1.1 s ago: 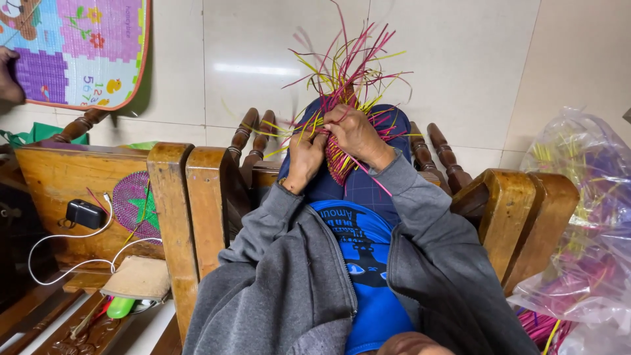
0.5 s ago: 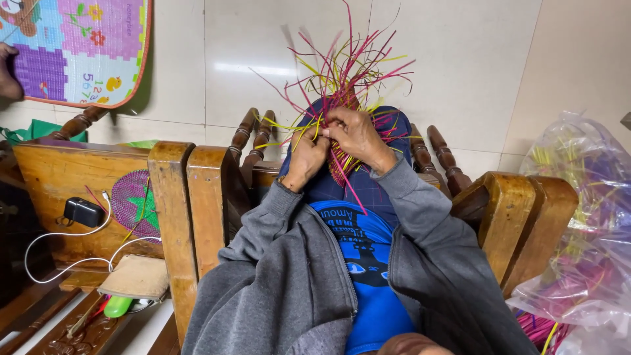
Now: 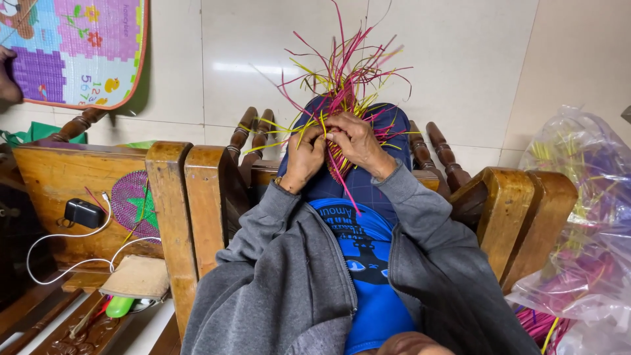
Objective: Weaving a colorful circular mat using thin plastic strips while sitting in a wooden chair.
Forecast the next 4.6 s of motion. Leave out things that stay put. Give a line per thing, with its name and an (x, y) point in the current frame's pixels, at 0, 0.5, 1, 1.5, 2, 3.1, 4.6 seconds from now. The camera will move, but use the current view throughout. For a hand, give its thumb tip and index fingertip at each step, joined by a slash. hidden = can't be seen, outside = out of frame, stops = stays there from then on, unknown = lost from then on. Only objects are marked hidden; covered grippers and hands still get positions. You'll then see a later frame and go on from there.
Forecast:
right hand: (328, 133)/(322, 126) (324, 128)/(319, 129) (324, 137)/(321, 136) (329, 133)/(318, 123) (326, 133)/(322, 125) (328, 143)/(322, 129) (332, 119)/(336, 122)

